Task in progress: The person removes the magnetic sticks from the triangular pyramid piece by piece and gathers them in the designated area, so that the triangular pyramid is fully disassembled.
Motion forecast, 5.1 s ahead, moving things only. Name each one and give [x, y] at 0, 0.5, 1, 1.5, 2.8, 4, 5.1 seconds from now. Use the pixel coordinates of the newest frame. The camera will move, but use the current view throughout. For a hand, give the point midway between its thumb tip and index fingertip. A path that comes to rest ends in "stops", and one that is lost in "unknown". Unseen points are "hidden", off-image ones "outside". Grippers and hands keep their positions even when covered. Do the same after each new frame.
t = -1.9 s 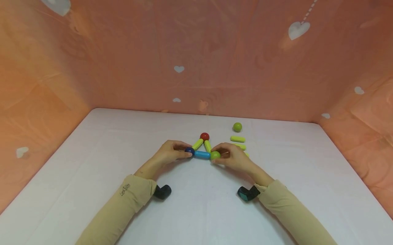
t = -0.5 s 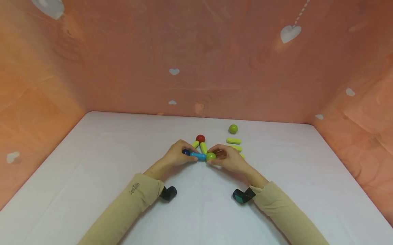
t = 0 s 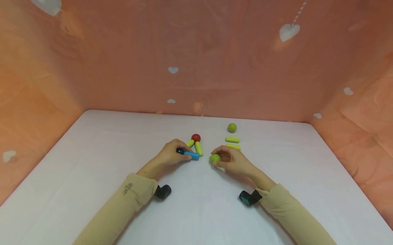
green magnetic ball: [215, 159] [223, 148] [228, 137] [219, 128] [208, 125] stops
right hand: [211, 160] [219, 149] [224, 137] [216, 127] [206, 124] [206, 124] [202, 139]

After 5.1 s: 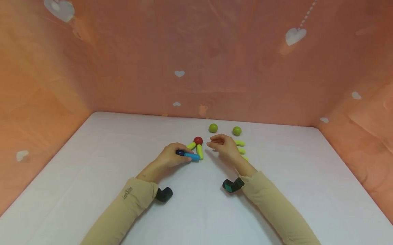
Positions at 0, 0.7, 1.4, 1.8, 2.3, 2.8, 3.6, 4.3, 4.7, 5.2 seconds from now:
blue magnetic stick: [192, 156] [193, 157] [193, 157] [196, 159] [206, 155] [216, 151] [234, 157] [241, 163] [242, 166] [243, 166]
dark blue magnetic ball: [180, 152] [180, 153] [180, 154] [179, 153] [180, 153] [180, 154] [184, 158] [184, 158] [185, 159] [193, 163]
yellow-green magnetic stick: [191, 146] [191, 146] [191, 147] [189, 145] [189, 146] [187, 146] [182, 146] [182, 146] [183, 147] [185, 155]
yellow-green magnetic stick: [200, 152] [199, 150] [199, 148] [197, 148] [197, 149] [196, 149] [191, 144] [191, 144] [191, 145] [190, 147]
red magnetic ball: [198, 141] [198, 141] [198, 141] [195, 139] [195, 139] [193, 138] [181, 138] [181, 138] [181, 139] [178, 145]
left hand: [189, 156] [187, 155] [184, 154] [183, 154] [183, 154] [183, 156] [179, 156] [179, 141] [181, 141] [179, 147]
right hand: [207, 141] [199, 152] [190, 158] [194, 159] [203, 156] [213, 153] [231, 158] [239, 164] [240, 166] [242, 166]

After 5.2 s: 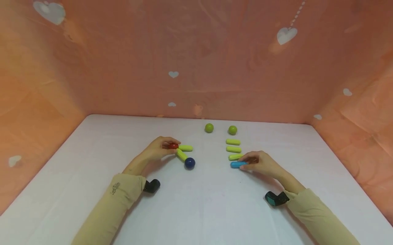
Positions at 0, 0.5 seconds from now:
red magnetic ball: [174, 146] [174, 155]
left hand: [175, 148] [176, 156]
right hand: [238, 165] [237, 157]

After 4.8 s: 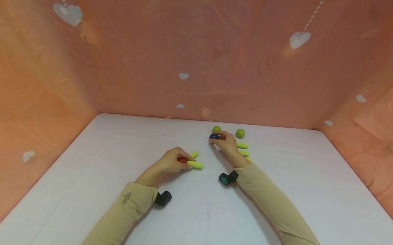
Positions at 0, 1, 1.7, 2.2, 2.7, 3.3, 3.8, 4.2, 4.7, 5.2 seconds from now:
yellow-green magnetic stick: [195, 165] [195, 165] [195, 165] [196, 165] [196, 166] [197, 164] [197, 163] [198, 164] [204, 165] [221, 169]
right hand: [210, 137] [210, 136] [211, 136] [215, 139] [211, 152] [197, 163] [195, 165] [197, 165] [203, 166] [219, 170]

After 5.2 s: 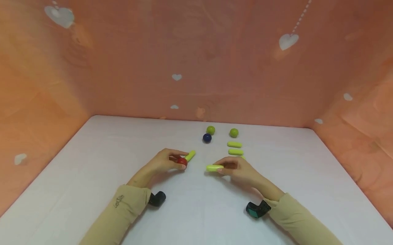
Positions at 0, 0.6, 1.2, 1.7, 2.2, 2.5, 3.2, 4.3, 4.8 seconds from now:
yellow-green magnetic stick: [215, 168] [236, 170] [244, 175] [243, 178] stops
yellow-green magnetic stick: [190, 156] [190, 155] [191, 156] [191, 157] [189, 158] [189, 159] [184, 164] [190, 168] [190, 167]
red magnetic ball: [182, 163] [182, 162] [182, 162] [182, 162] [183, 165] [185, 169] [192, 171] [202, 167] [202, 168]
left hand: [184, 161] [185, 161] [184, 162] [184, 163] [184, 164] [186, 160] [182, 164] [187, 169] [187, 168]
right hand: [213, 169] [236, 170] [241, 174] [241, 174] [230, 166] [225, 166] [215, 168] [197, 169] [199, 169]

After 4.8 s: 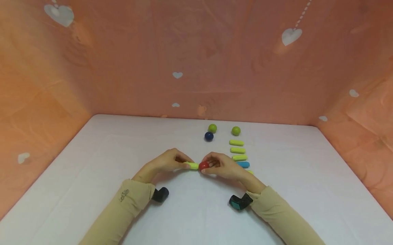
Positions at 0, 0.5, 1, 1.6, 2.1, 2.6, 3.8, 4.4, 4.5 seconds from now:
red magnetic ball: [204, 167] [206, 167] [212, 158] [219, 142] [221, 133] [220, 133] [219, 136] stops
right hand: [201, 168] [203, 169] [208, 160] [215, 143] [218, 133] [218, 133] [217, 135] [217, 135] [216, 138]

